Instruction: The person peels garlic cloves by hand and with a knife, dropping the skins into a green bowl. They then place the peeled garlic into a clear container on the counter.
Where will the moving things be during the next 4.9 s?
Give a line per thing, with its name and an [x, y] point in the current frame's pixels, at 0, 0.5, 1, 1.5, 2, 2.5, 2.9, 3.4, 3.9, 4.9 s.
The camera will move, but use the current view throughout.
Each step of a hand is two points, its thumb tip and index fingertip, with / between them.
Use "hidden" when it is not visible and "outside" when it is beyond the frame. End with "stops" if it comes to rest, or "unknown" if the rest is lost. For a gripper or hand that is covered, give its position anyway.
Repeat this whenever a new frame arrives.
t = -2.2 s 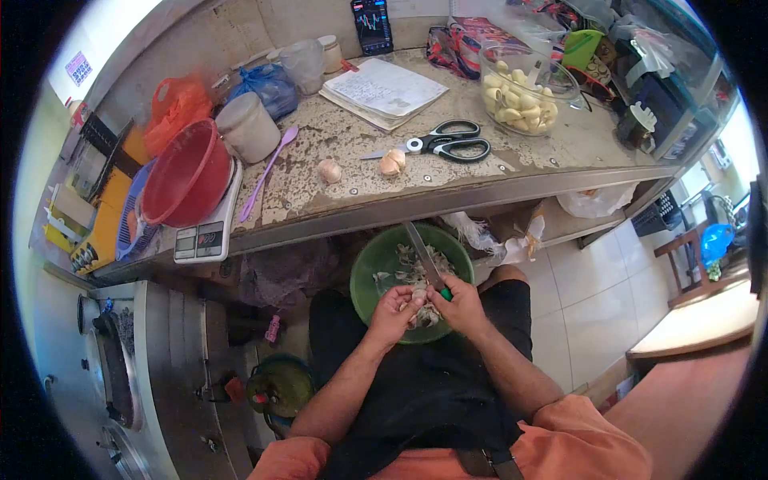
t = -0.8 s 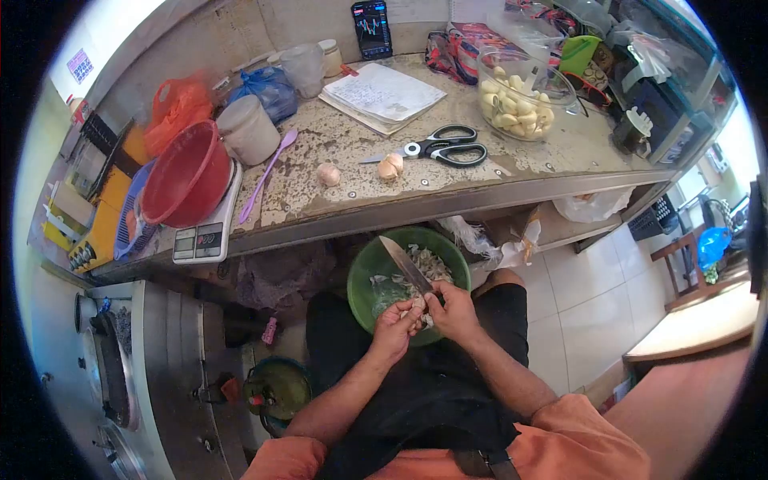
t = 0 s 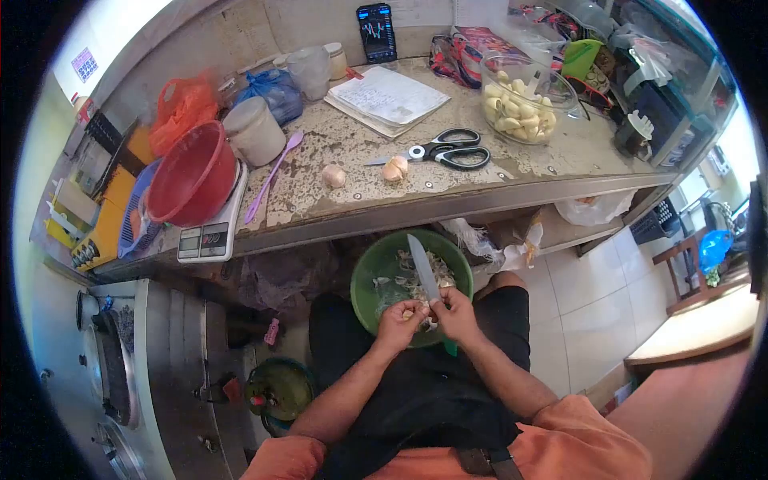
green-handled knife: [430, 283] [436, 291] [453, 286] [445, 287] [439, 282] [419, 289] [426, 290] [429, 285] [428, 286] [448, 278]
garlic clove: [422, 306] [419, 307] [387, 293] [401, 293] [406, 295] [417, 307] [421, 307] [422, 304] [416, 303] [405, 296]
left hand: [427, 310]/[425, 307] [408, 305]/[421, 298] [379, 291]/[390, 283] [395, 295]/[405, 290] [404, 301]/[409, 294] [418, 310]/[418, 304] [424, 311]/[423, 302] [420, 308]/[420, 297] [417, 307]/[417, 301] [404, 301]/[402, 290]
right hand: [433, 300]/[433, 300] [435, 298]/[433, 298] [449, 292]/[448, 292] [440, 305]/[448, 289] [442, 293]/[447, 287] [427, 300]/[424, 295] [433, 302]/[435, 296] [434, 299]/[433, 297] [432, 300]/[431, 298] [440, 298]/[453, 282]

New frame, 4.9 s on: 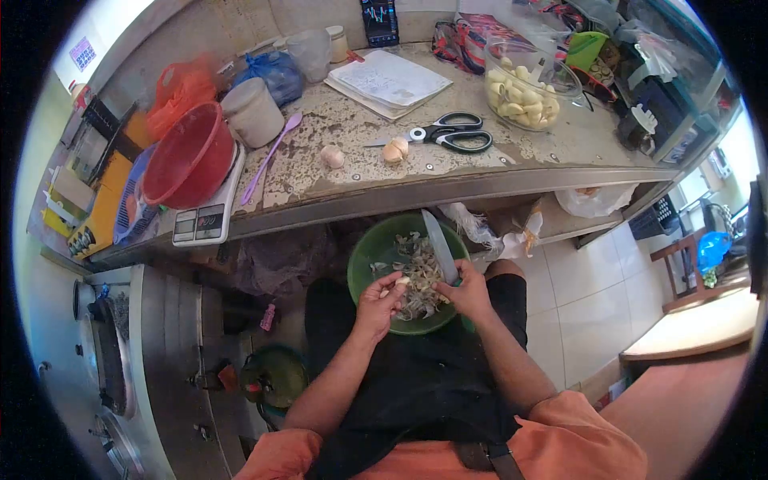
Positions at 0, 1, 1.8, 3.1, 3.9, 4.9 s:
green-handled knife: [446, 264] [424, 270] [426, 279] [426, 271] [429, 268] [436, 271]
right hand: [439, 284]/[452, 268] [417, 291]/[419, 280] [430, 289]/[425, 284] [439, 290]/[435, 281] [428, 281]/[426, 277] [433, 283]/[431, 278]

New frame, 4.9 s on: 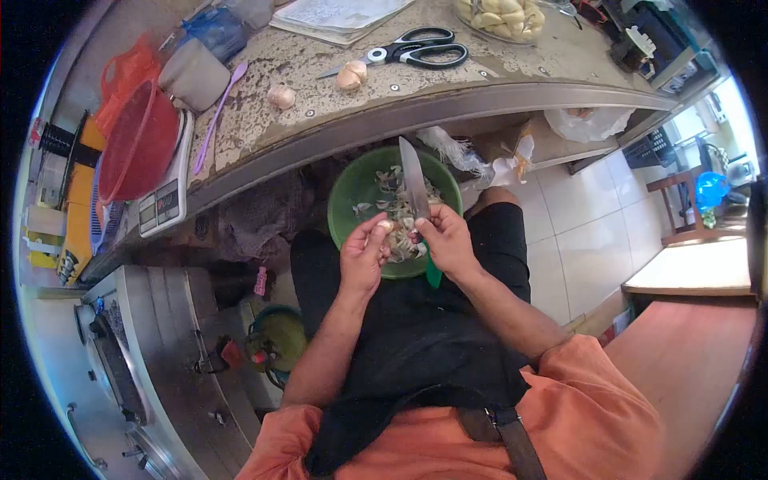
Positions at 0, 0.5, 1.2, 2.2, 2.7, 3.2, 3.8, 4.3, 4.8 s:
green-handled knife: [420, 206] [421, 208] [401, 210] [396, 209] [402, 206] [394, 200] [402, 210] stops
garlic clove: [385, 226] [384, 229] [390, 223] [401, 231] [398, 228] stops
left hand: [381, 228]/[384, 216] [377, 225]/[386, 210] [386, 225]/[385, 224] [400, 233]/[395, 233] [393, 229]/[396, 219] [395, 228]/[395, 221] [384, 228]/[388, 216] [395, 230]/[396, 218] [388, 232]/[390, 221]
right hand: [419, 220]/[416, 215] [418, 227]/[426, 203] [413, 226]/[410, 214] [413, 226]/[410, 213] [414, 225]/[412, 214] [413, 221]/[410, 209] [409, 225]/[405, 216] stops

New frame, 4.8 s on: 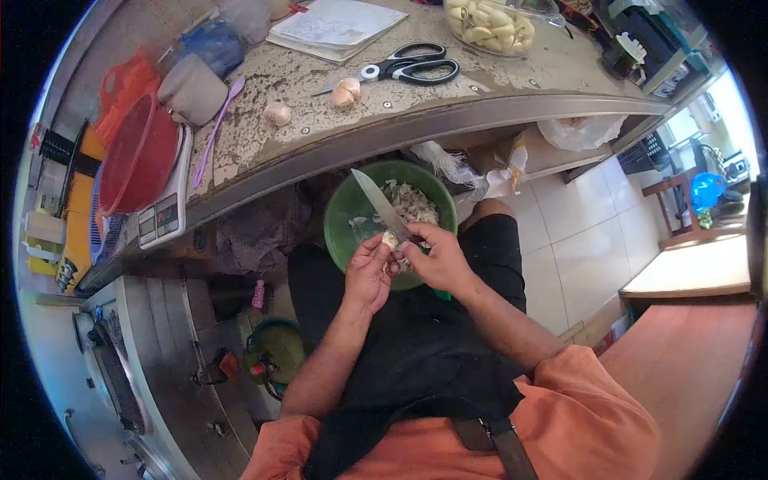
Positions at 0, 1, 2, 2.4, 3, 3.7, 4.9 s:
right hand: [407, 244]/[403, 231] [408, 240]/[405, 227] [409, 240]/[409, 229] [409, 240]/[405, 230] [407, 238]/[404, 226] [409, 234]/[406, 224] [419, 239]/[417, 223]

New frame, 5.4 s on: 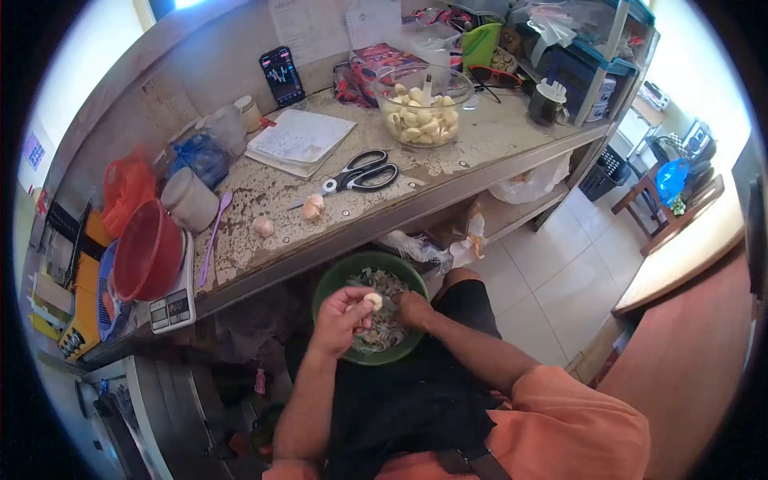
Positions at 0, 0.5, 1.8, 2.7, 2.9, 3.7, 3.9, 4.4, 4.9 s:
green-handled knife: [391, 306] [395, 302] [389, 311] [371, 303] [365, 310] [361, 310] [369, 311] [366, 309] [362, 304]
garlic clove: [373, 301] [415, 83] hidden hidden hidden hidden hidden hidden hidden
left hand: [369, 303]/[371, 293] [418, 88]/[412, 77] [371, 328]/[360, 315] [367, 325]/[360, 308] [372, 327]/[365, 311] [373, 322]/[373, 315] [375, 323]/[377, 318] stops
right hand: [396, 317]/[393, 304] [399, 313]/[396, 300] [408, 325]/[406, 314] [384, 319]/[383, 308] [385, 321]/[378, 310] [385, 327]/[378, 316] [387, 327]/[382, 314] [383, 323]/[378, 312] [380, 317]/[376, 307]

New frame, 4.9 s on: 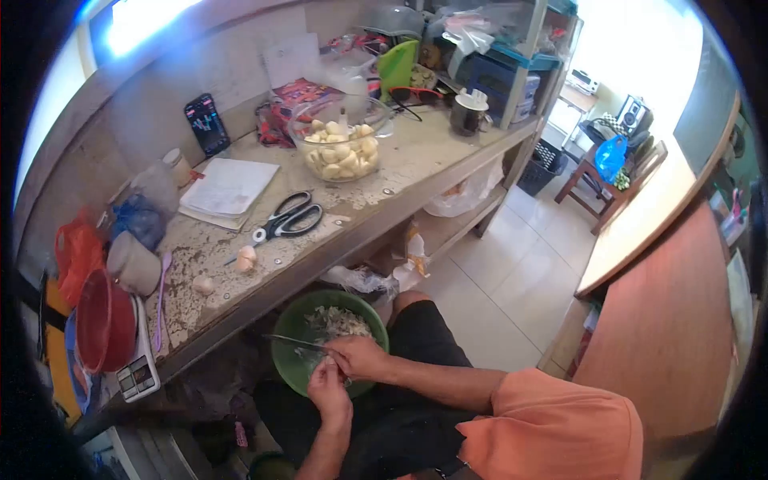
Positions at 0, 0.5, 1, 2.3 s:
green-handled knife: [314, 346] [327, 346] [326, 343] [333, 363]
garlic clove: [329, 360] [335, 362] [331, 361] [314, 365]
left hand: [329, 361]/[335, 356] [336, 367]/[338, 358] [332, 362]/[329, 360] [313, 368]/[309, 357]

